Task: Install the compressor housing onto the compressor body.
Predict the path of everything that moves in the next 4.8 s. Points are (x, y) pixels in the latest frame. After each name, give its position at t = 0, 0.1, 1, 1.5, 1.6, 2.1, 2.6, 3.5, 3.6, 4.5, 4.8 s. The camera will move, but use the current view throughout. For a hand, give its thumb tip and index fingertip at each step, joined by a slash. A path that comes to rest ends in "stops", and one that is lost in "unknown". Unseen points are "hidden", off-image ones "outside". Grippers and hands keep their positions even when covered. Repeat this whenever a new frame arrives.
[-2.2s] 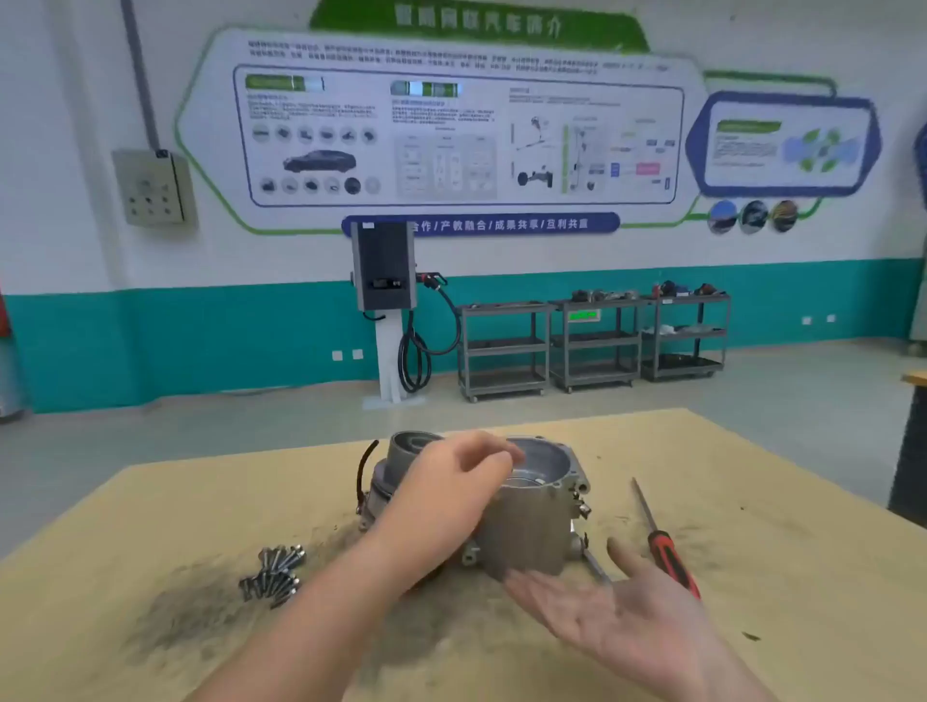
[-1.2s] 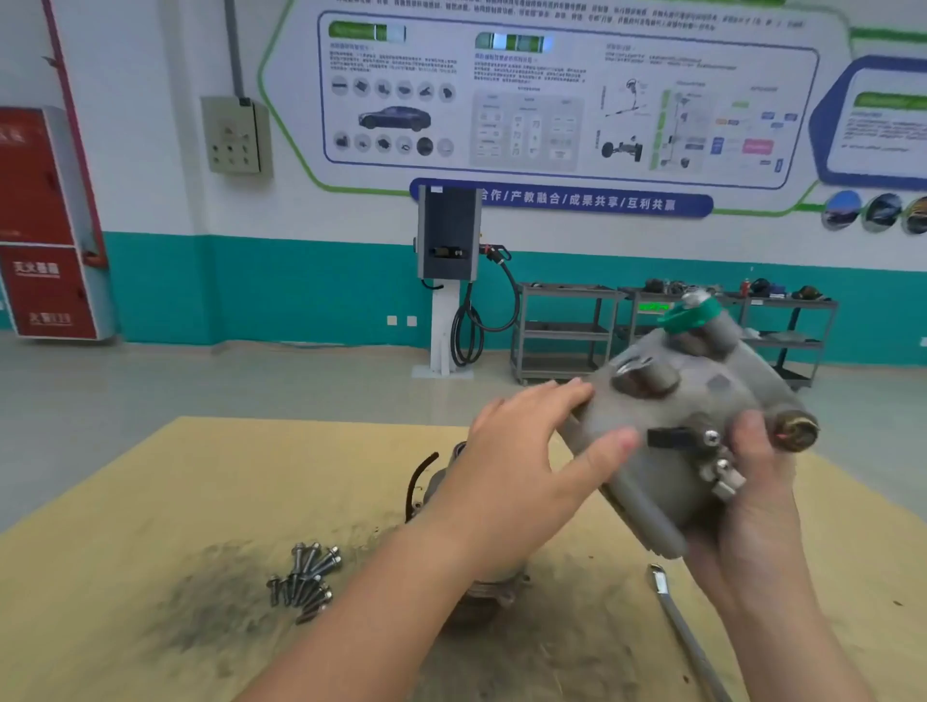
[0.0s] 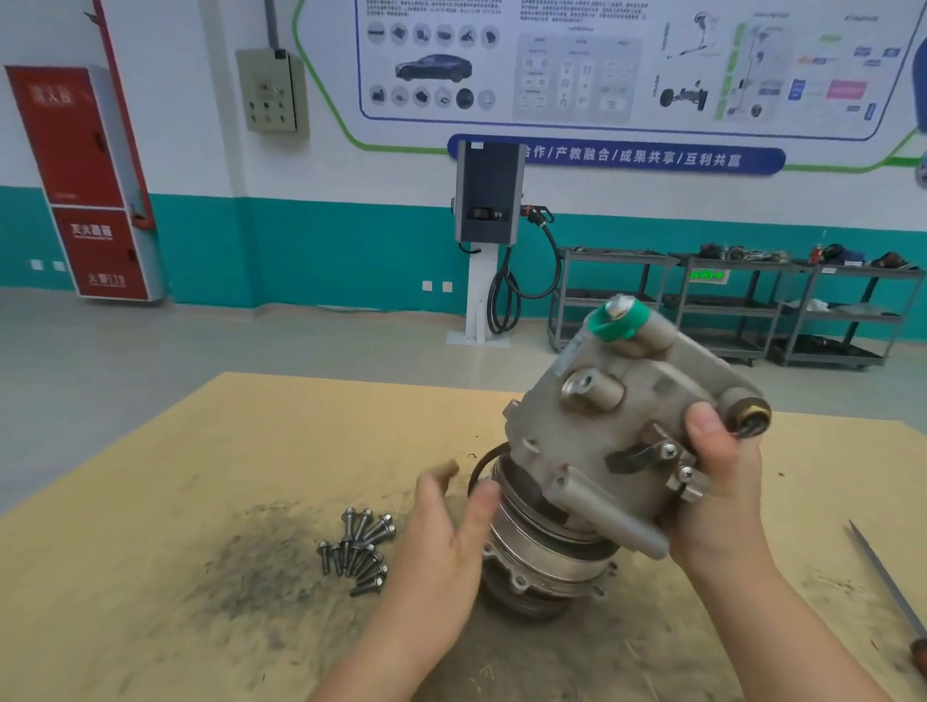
grey metal compressor housing: (630, 423) (650, 416) (587, 431) (581, 428) (586, 432) (595, 439) (596, 450) (596, 444) (609, 440) (579, 442) (587, 438)
compressor body with pulley: (539, 547) (542, 543) (538, 562) (544, 548) (547, 552) (547, 569) (534, 582) (535, 571) (535, 566) (523, 560) (530, 558)
left hand: (493, 482)/(472, 458) (488, 474)/(484, 445) (541, 524)/(469, 446) (622, 597)/(466, 438) (623, 598)/(469, 439) (589, 623)/(513, 467) (589, 627)/(475, 456) (568, 587)/(433, 464) (512, 548)/(394, 440) (584, 574)/(440, 467) (573, 581)/(469, 456)
right hand: (678, 413)/(686, 366) (701, 407)/(692, 371) (583, 426)/(678, 355) (549, 414)/(647, 378) (588, 399)/(658, 381) (668, 413)/(669, 346) (718, 420)/(635, 372) (726, 402)/(679, 390) (739, 396)/(679, 388) (685, 391)/(659, 388) (691, 393)/(655, 369)

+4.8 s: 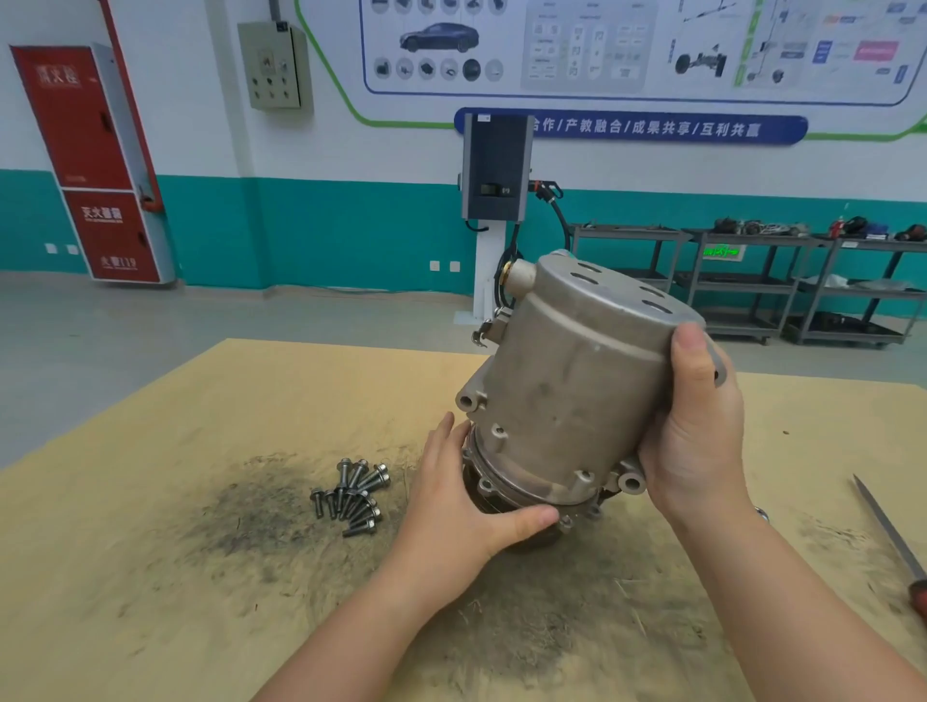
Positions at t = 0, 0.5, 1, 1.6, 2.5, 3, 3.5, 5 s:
grey metal compressor housing: (579, 379) (576, 367) (583, 381) (579, 385) (563, 405) stops
compressor body with pulley: (521, 499) (531, 499) (525, 497) (520, 508) (518, 527) (514, 522) stops
left hand: (562, 517)/(462, 403) (570, 532)/(481, 396) (575, 525)/(431, 389) (577, 541)/(477, 408) (546, 530)/(486, 413) (543, 523)/(497, 413) (511, 553)/(474, 406) (502, 479)/(484, 419)
right hand: (682, 316)/(651, 308) (678, 323)/(672, 311) (680, 316)/(673, 332) (671, 335)/(662, 347) (672, 356)/(628, 351) (659, 352)/(628, 359) stops

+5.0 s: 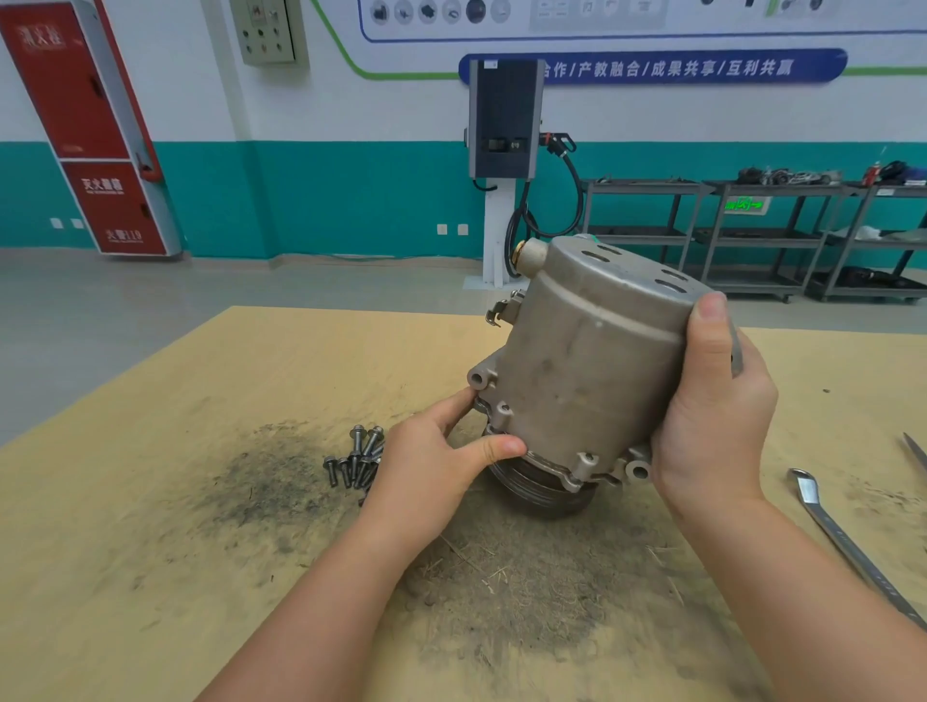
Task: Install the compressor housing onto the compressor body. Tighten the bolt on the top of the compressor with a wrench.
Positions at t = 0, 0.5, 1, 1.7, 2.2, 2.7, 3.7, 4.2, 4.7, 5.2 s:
grey metal compressor housing: (591, 359) (576, 350) (574, 353) (594, 366) (559, 380) (559, 380) (623, 364) (628, 354) (625, 379) (620, 377)
compressor body with pulley: (543, 485) (539, 471) (535, 470) (558, 507) (543, 511) (543, 511) (613, 445) (649, 428) (656, 478) (640, 474)
silver ring wrench: (857, 557) (857, 557) (857, 557) (857, 557) (857, 557) (867, 570) (845, 263) (887, 110) (895, 187) outside
steel bolt: hidden hidden hidden hidden hidden (359, 440) (630, 293) (614, 301) (614, 301) (638, 287)
left hand: (526, 444)/(505, 381) (503, 418)/(473, 443) (497, 412)/(467, 440) (620, 488)/(507, 302) (362, 344)/(362, 336) (355, 432)/(362, 434) (636, 285)/(654, 276) (740, 373)/(657, 224) (782, 354)/(654, 250) (725, 267)/(611, 298)
right hand: (718, 298)/(667, 308) (670, 273)/(659, 295) (644, 272)/(659, 296) (768, 333)/(789, 242) (705, 334)/(733, 245) (821, 517)/(859, 557) (718, 271)/(747, 323) (853, 101)/(827, 82) (879, 142)/(844, 115) (772, 243)/(663, 246)

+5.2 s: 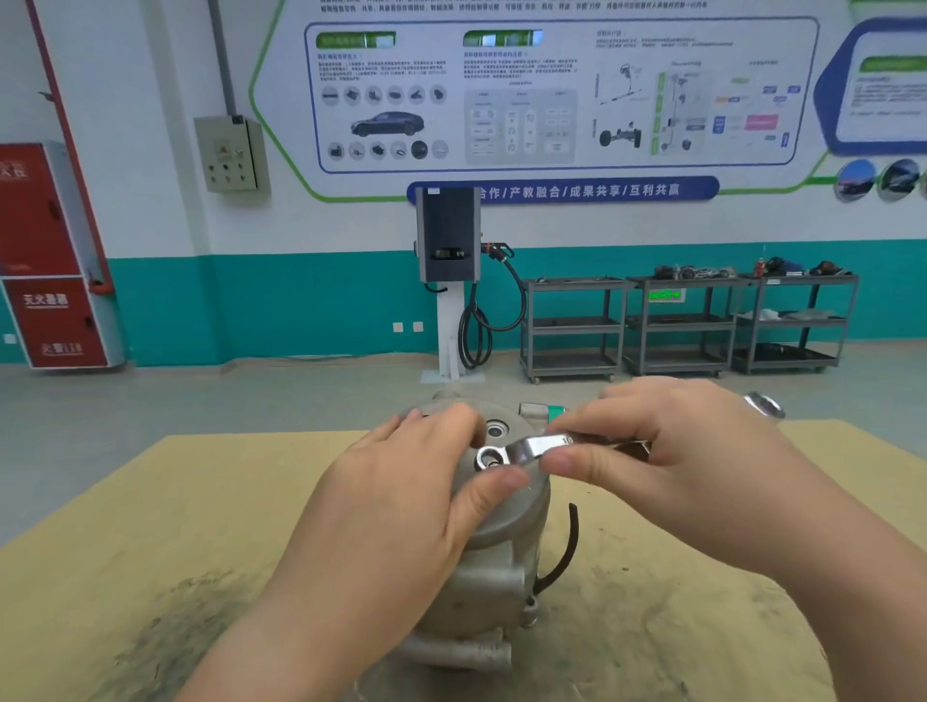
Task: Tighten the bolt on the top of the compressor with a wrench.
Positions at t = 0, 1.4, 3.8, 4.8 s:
grey metal compressor housing: (492, 536) (465, 532) stops
compressor body with pulley: (471, 659) (455, 669) outside (472, 686)
silver ring wrench: (623, 434) (606, 404) (494, 443) (668, 496)
steel bolt: (492, 462) (488, 489) (513, 487) (493, 486)
left hand: (537, 459)/(486, 459) (519, 582)/(450, 362) (521, 541)/(455, 433) (449, 577)/(391, 449)
right hand: (553, 453)/(513, 423) (583, 376)/(567, 378) (463, 410)/(455, 415) (651, 488)/(657, 482)

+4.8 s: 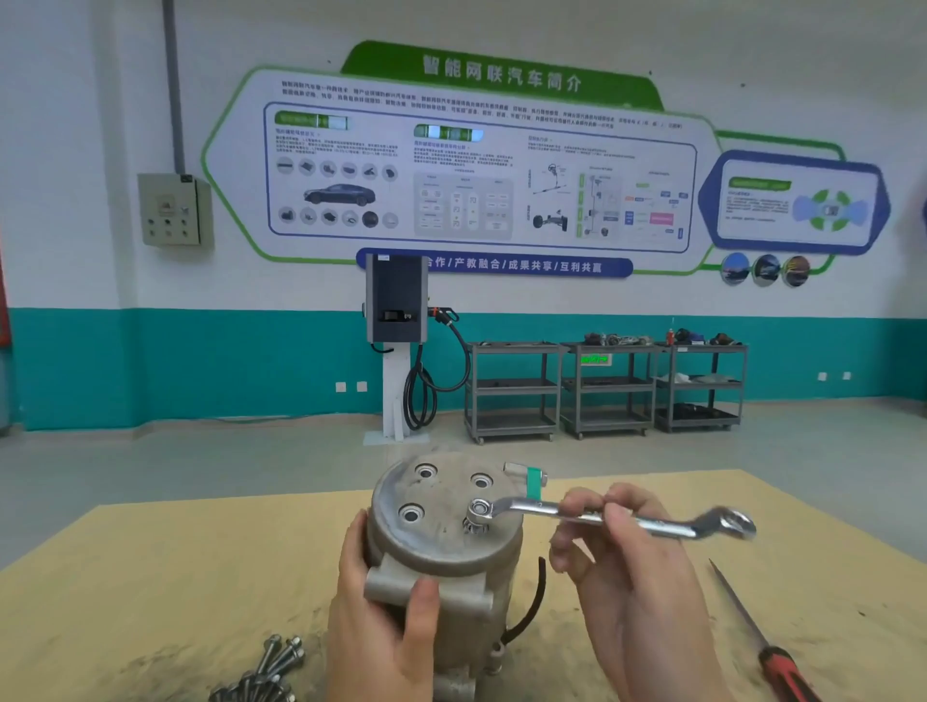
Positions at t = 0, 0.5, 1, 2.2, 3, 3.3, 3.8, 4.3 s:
grey metal compressor housing: (449, 564) (438, 560) (429, 557) (453, 564) (452, 553) (455, 527) (455, 553) (460, 551)
silver ring wrench: (608, 518) (360, 595) (382, 449) (353, 467) (612, 550) (381, 617) (453, 434) (626, 545)
steel bolt: (475, 521) (456, 517) (441, 514) (475, 513) (471, 526) (475, 514) (479, 499) (491, 520)
right hand: (596, 513)/(600, 508) (369, 583)/(360, 570) (358, 440)/(363, 453) (348, 470)/(338, 467) (603, 529)/(606, 533) (398, 610)/(389, 593) (428, 413)/(423, 412) (601, 530)/(612, 516)

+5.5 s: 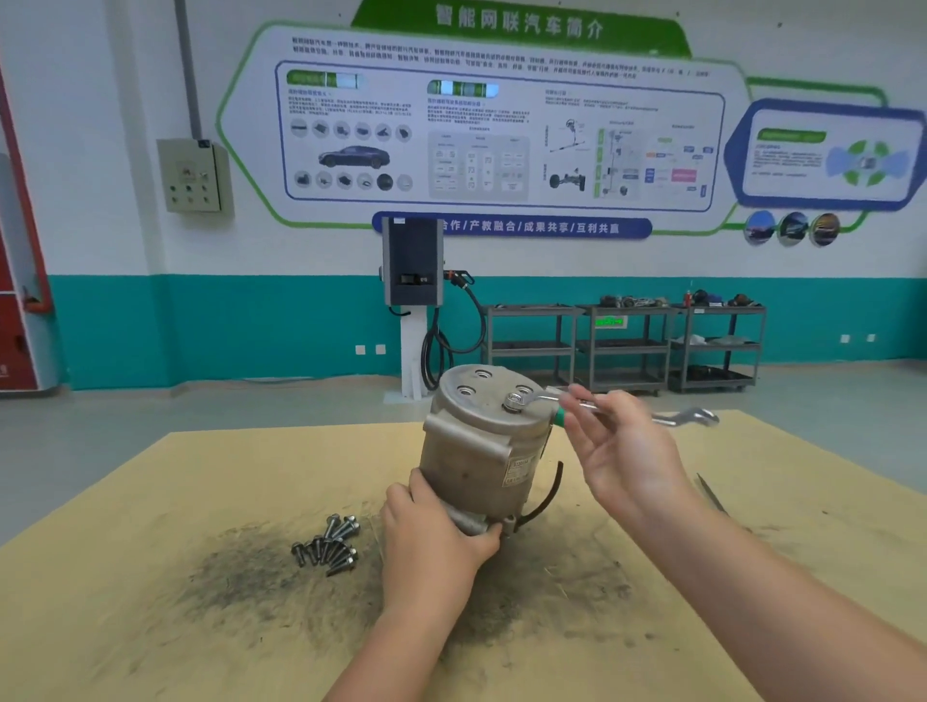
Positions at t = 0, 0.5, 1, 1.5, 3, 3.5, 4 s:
grey metal compressor housing: (485, 446) (468, 470) (482, 446) (468, 481) (471, 454) (477, 447) (466, 469)
silver ring wrench: (611, 411) (371, 402) (563, 378) (385, 440) (446, 359) (606, 420) (375, 381)
steel bolt: (513, 404) (508, 404) (503, 405) hidden (491, 408) (503, 410) hidden
left hand: (503, 513)/(435, 479) (490, 522)/(426, 494) (494, 520)/(432, 474) (488, 524)/(429, 490) (491, 518)/(417, 477) (498, 519)/(424, 476) (478, 519)/(415, 485)
right hand: (590, 398)/(592, 386) (375, 400)/(393, 393) (540, 374)/(531, 376) (382, 428)/(393, 423) (432, 333)/(441, 344) (599, 405)/(614, 397) (375, 373)/(370, 381)

